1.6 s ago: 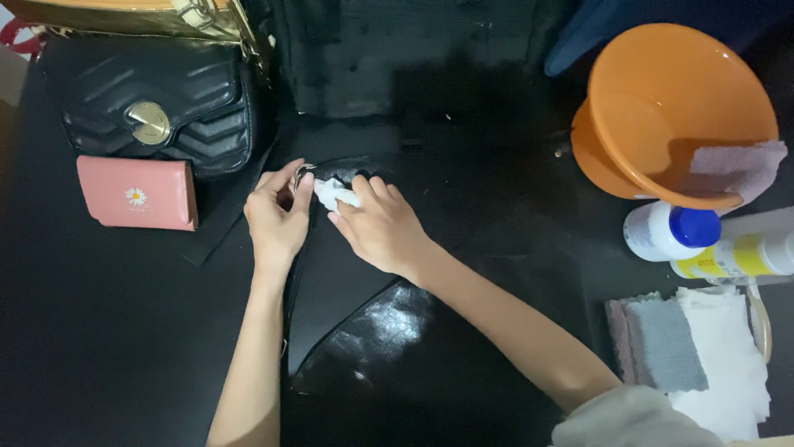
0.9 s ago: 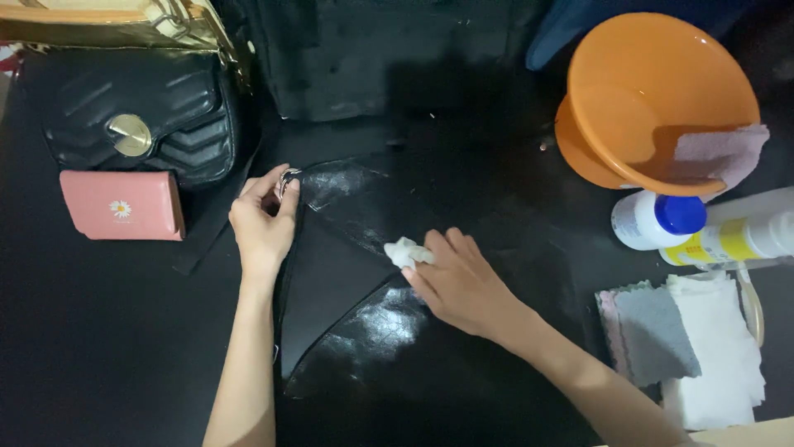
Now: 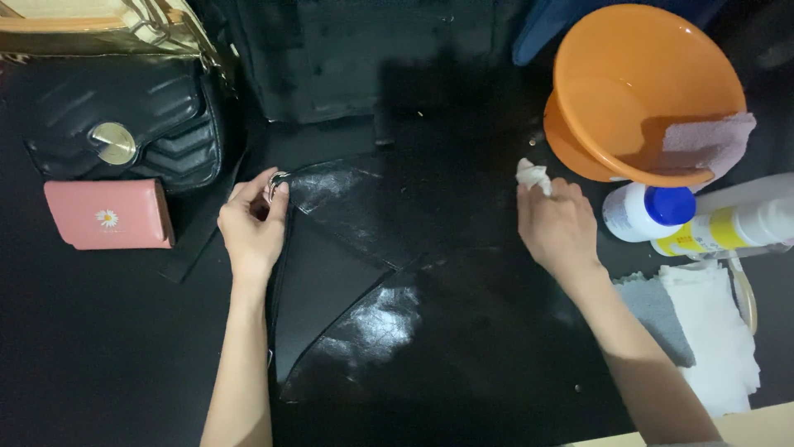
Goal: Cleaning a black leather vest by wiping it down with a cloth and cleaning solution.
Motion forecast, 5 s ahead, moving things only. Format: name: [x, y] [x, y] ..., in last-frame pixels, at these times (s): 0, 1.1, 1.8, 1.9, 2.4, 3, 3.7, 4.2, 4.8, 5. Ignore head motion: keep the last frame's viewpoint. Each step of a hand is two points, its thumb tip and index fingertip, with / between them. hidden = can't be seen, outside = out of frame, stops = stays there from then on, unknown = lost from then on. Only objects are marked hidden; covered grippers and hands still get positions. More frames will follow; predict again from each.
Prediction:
crumpled white wipe: [533, 176] [451, 239] [547, 173] [551, 171] [545, 163] [549, 182] [545, 199] [558, 168] [555, 169] [547, 164]
right hand: [521, 189]/[533, 207] [446, 263]/[458, 271] [539, 179]/[552, 190] [537, 181]/[543, 199] [534, 173]/[538, 197] [538, 191]/[552, 207] [545, 195]/[532, 180] [557, 183]/[554, 174] [545, 177]/[563, 173] [545, 169]/[546, 172]

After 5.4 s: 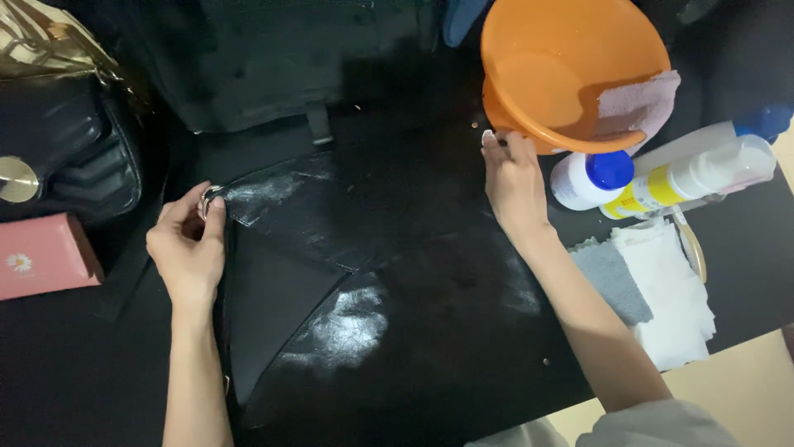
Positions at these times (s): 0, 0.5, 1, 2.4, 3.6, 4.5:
crumpled white wipe: [490, 139] [481, 145] [457, 170] [436, 214] [414, 243] [407, 260]
right hand: [485, 148]/[482, 138] [483, 153]/[471, 155] [458, 188]/[453, 174] [439, 216]/[424, 215] [396, 244]/[407, 226] [390, 263]/[401, 243]

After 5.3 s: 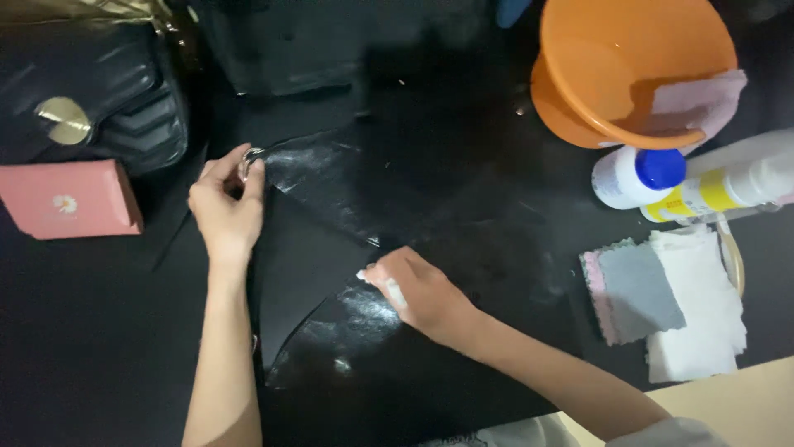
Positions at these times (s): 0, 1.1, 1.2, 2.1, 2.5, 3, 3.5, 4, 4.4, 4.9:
crumpled white wipe: [388, 288] [312, 373] [311, 376] [389, 288] [372, 315] [379, 310] [482, 228] [482, 230] [516, 199] [538, 141]
right hand: [379, 292]/[381, 284] [305, 373]/[293, 356] [300, 371]/[293, 369] [383, 272]/[396, 288] [353, 310]/[360, 306] [359, 307]/[365, 298] [468, 214]/[480, 224] [464, 214]/[475, 226] [498, 189]/[510, 192] [545, 141]/[548, 143]

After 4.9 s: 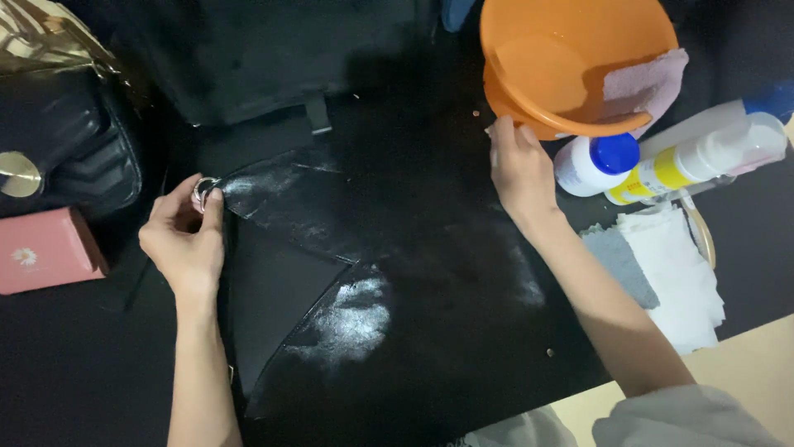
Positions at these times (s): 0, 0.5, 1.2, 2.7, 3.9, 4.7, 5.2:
crumpled white wipe: [493, 139] [493, 141] [489, 142] [474, 119] [496, 156] [483, 155] [466, 197]
right hand: [500, 138]/[502, 140] [498, 128]/[505, 135] [496, 136]/[499, 134] [490, 134]/[474, 117] [481, 146]/[492, 147] [480, 146]/[484, 146] [456, 183]/[466, 193]

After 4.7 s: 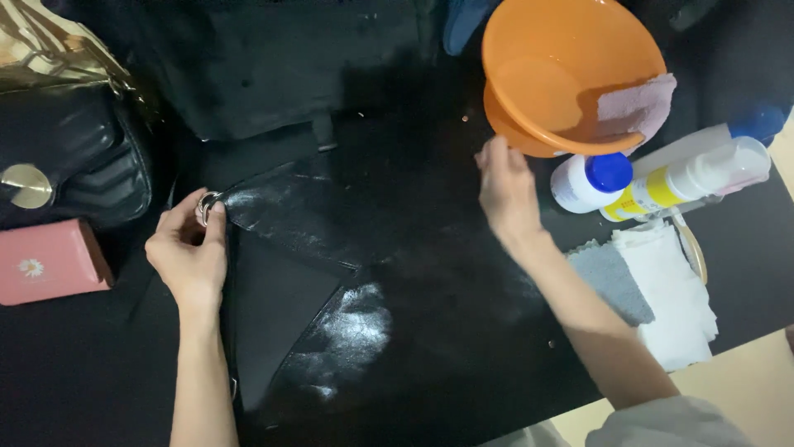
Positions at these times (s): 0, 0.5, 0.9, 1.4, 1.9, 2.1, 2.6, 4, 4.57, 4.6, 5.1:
crumpled white wipe: [483, 171] [467, 212] [456, 230] [454, 235] [471, 223] [425, 270] [391, 319] [324, 395] [313, 420] [314, 423] [286, 433]
right hand: [479, 163]/[484, 162] [456, 198]/[466, 208] [446, 217]/[455, 228] [438, 226]/[447, 232] [461, 214]/[460, 210] [413, 261]/[410, 261] [377, 313]/[374, 313] [311, 392]/[294, 381] [317, 426]/[293, 423] [312, 435]/[295, 427] [295, 421]/[306, 438]

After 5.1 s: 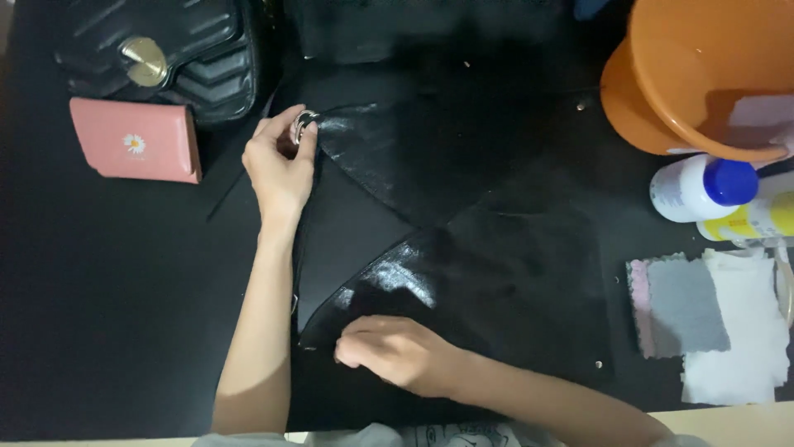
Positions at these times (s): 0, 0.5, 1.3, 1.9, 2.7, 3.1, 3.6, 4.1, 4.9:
crumpled white wipe: [340, 358] [469, 285] [587, 203] [612, 172] [591, 157] [596, 228] [568, 225] [547, 225] [567, 232]
right hand: [352, 349]/[357, 368] [443, 266]/[457, 268] [572, 183]/[594, 189] [596, 156]/[619, 164] [587, 138]/[597, 147] [593, 223]/[605, 219] [569, 205]/[575, 220] [556, 220]/[550, 201] [572, 218]/[554, 205]

